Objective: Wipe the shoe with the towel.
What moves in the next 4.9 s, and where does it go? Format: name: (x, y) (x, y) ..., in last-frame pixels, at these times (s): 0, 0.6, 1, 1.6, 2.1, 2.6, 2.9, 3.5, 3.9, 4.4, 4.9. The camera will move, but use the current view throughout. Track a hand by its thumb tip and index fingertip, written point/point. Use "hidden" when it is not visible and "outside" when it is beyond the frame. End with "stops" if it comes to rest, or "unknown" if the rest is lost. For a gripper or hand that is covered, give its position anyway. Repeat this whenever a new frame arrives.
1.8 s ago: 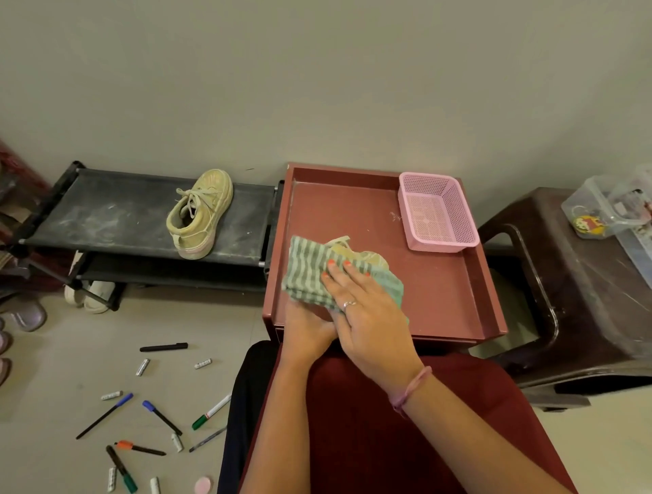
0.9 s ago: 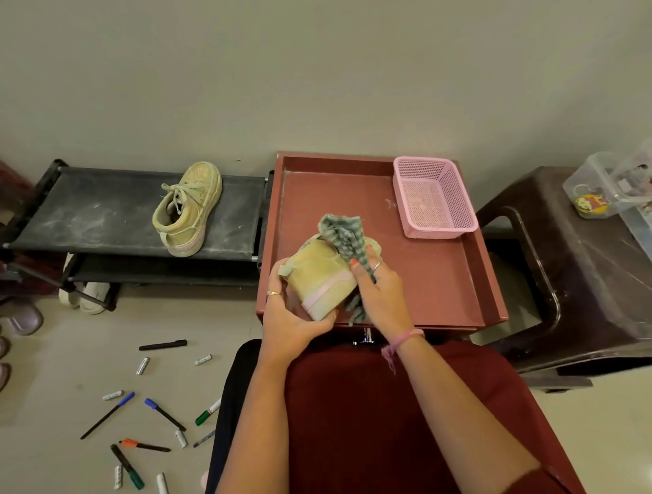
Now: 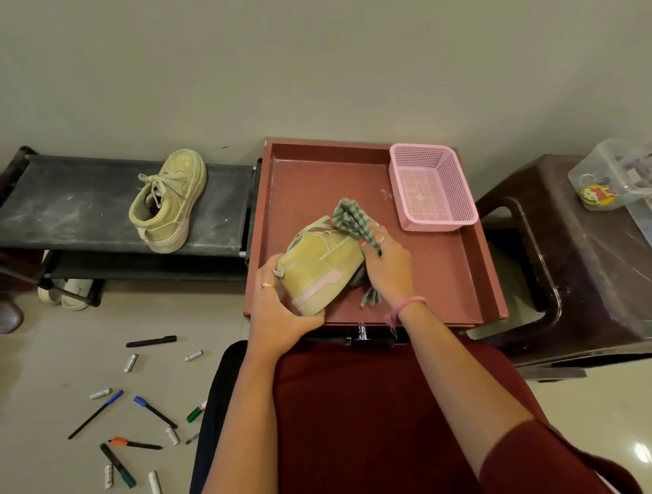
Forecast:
pale yellow lace-up sneaker: (326, 261) (329, 260) (325, 260) (338, 260) (337, 257) (334, 256) (333, 256) (331, 256) (337, 248) (336, 251) (343, 255)
green striped towel: (358, 232) (334, 228) (316, 231) (346, 226) (359, 222) (354, 231) (364, 228) (360, 222) (324, 276) (313, 281) (334, 252)
left hand: (325, 314)/(294, 258) (330, 316)/(299, 261) (333, 314)/(302, 258) (331, 317)/(303, 261) (334, 312)/(304, 259) (337, 310)/(306, 259) (335, 311)/(304, 260) (337, 311)/(305, 260) (336, 310)/(314, 265) (330, 317)/(315, 277) (341, 316)/(310, 259)
right hand: (362, 246)/(363, 226) (337, 243)/(331, 239) (326, 242)/(322, 242) (360, 246)/(354, 234) (369, 238)/(370, 217) (367, 248)/(368, 223) (366, 248)/(371, 224) (371, 240)/(368, 220) (326, 300)/(312, 273) (326, 301)/(308, 275) (339, 275)/(331, 248)

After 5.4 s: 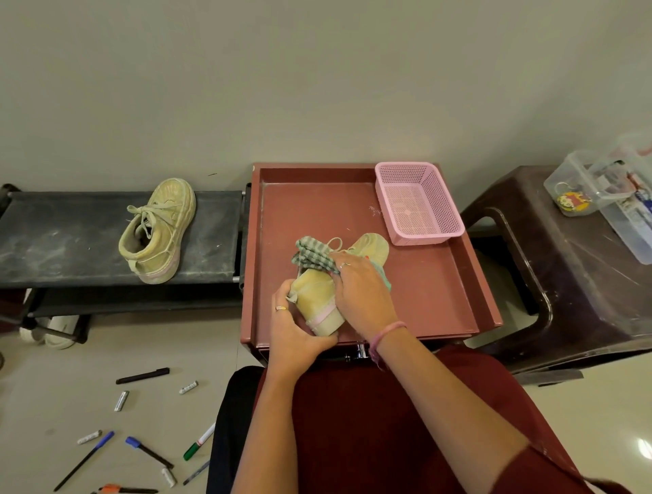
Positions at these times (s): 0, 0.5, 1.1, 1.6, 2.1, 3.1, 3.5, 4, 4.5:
pale yellow lace-up sneaker: (332, 280) (338, 272) (334, 278) (333, 284) (341, 283) (345, 280) (344, 284) (348, 286) (356, 296)
green striped towel: (323, 259) (323, 274) (343, 258) (373, 248) (369, 270) (372, 266) (364, 277) (379, 277) (389, 276)
left hand: (340, 337)/(308, 282) (336, 333)/(307, 282) (333, 334)/(305, 281) (332, 336)/(300, 280) (316, 325)/(294, 266) (331, 272)/(309, 277) (320, 275)/(317, 278) (325, 270)/(323, 275) (333, 279)/(329, 285)
right hand: (340, 275)/(331, 261) (324, 293)/(310, 266) (349, 273)/(346, 246) (377, 258)/(377, 235) (373, 290)/(373, 265) (388, 287)/(380, 263) (392, 298)/(374, 274) (392, 311)/(392, 276) (409, 307)/(397, 272)

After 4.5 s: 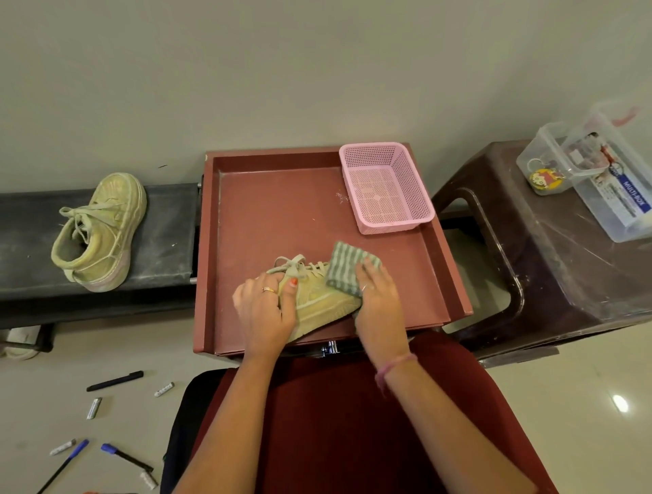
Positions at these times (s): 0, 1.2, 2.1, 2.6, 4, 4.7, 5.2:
green striped towel: (351, 271) (382, 285) (359, 291) (377, 291) (350, 292) (379, 280) (362, 304)
left hand: (288, 279)/(287, 285) (307, 310)/(276, 299) (303, 301)/(280, 296) (302, 301)/(282, 298) (307, 304)/(286, 292) stops
right hand: (373, 302)/(360, 266) (382, 280)/(376, 281) (371, 302)/(353, 289) (390, 286)/(374, 275) (365, 308)/(344, 286) (397, 309)/(378, 285) (371, 338)/(354, 306)

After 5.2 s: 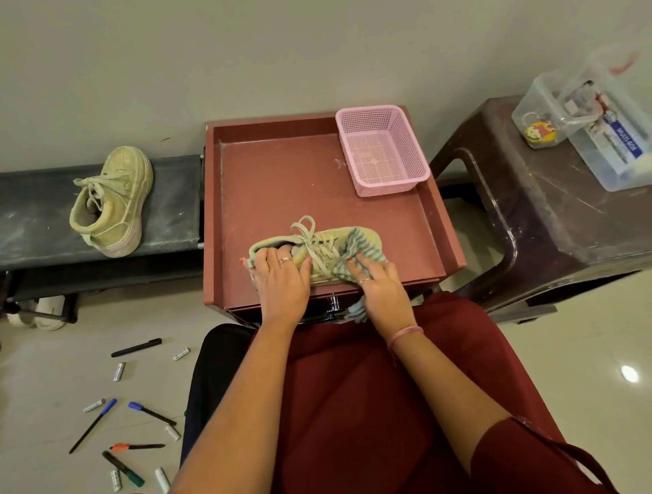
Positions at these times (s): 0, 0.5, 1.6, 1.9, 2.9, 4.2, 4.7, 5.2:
pale yellow lace-up sneaker: (318, 257) (317, 256) (318, 252) (318, 256) (349, 234) (262, 233) (263, 229) (269, 245)
green striped towel: (360, 260) (377, 252) (325, 294) (399, 248) (398, 250) (240, 261) (236, 255) (295, 232)
left hand: (307, 260)/(289, 254) (306, 258)/(290, 255) (305, 259)/(296, 263) (305, 259)/(297, 266) (303, 211)/(285, 193) (234, 280)/(264, 263) (233, 271)/(261, 255) (249, 278)/(268, 267)
right hand: (369, 290)/(352, 262) (377, 273)/(371, 247) (329, 300)/(325, 279) (396, 262)/(393, 244) (360, 240)/(403, 223) (244, 288)/(235, 270) (239, 278)/(233, 255) (298, 233)/(298, 227)

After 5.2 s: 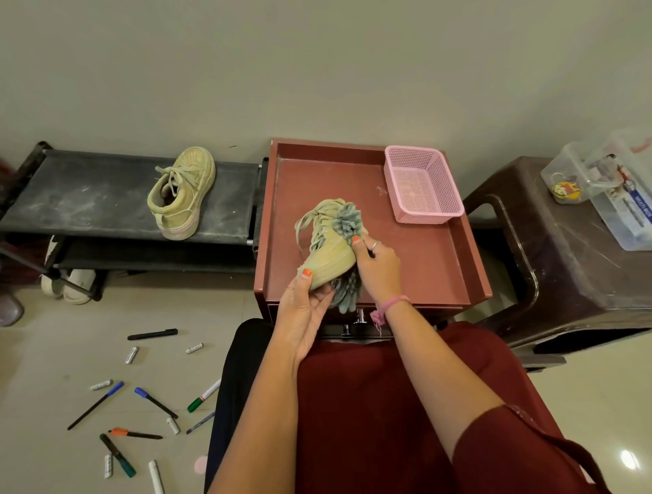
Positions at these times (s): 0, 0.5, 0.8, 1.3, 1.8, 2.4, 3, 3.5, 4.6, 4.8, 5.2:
green striped towel: (348, 239) (322, 242) (345, 224) (318, 253) (361, 229) (352, 205) (333, 213) (329, 257) (355, 223) (337, 227) (345, 248)
left hand: (311, 270)/(323, 265) (315, 270)/(325, 264) (315, 271)/(323, 268) (314, 271)/(318, 266) (336, 278)/(307, 267) (339, 278)/(314, 261) (333, 276)/(316, 264) (329, 273)/(314, 263) (331, 272)/(310, 262) (320, 265)/(306, 265) (324, 269)/(309, 268)
right hand: (353, 240)/(350, 236) (334, 252)/(327, 237) (345, 220)/(343, 216) (326, 267)/(318, 250) (364, 225)/(364, 214) (356, 207)/(352, 196) (345, 222)/(339, 209) (341, 258)/(331, 246) (363, 224)/(358, 212) (347, 242)/(339, 227) (358, 250)/(350, 235)

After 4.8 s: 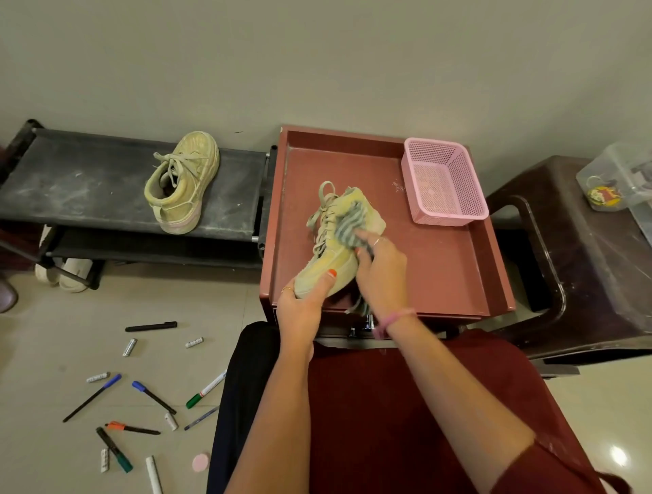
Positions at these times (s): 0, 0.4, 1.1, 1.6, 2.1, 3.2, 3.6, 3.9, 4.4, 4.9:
green striped towel: (352, 230) (360, 253) (373, 233) (371, 245) (383, 222) (361, 249) (373, 246) (363, 245) (376, 233) (367, 243)
left hand: (333, 273)/(317, 269) (337, 277)/(320, 273) (339, 272)/(322, 272) (346, 276)/(317, 272) (345, 277)/(313, 268) (343, 270)/(312, 266) stops
right hand: (363, 247)/(355, 230) (374, 255)/(366, 239) (368, 239)/(365, 228) (375, 245)/(371, 239) (387, 207)/(375, 196) (363, 266)/(354, 249) (368, 240)/(366, 228) (358, 244)/(356, 231) (378, 226)/(375, 215) (370, 244)/(362, 234)

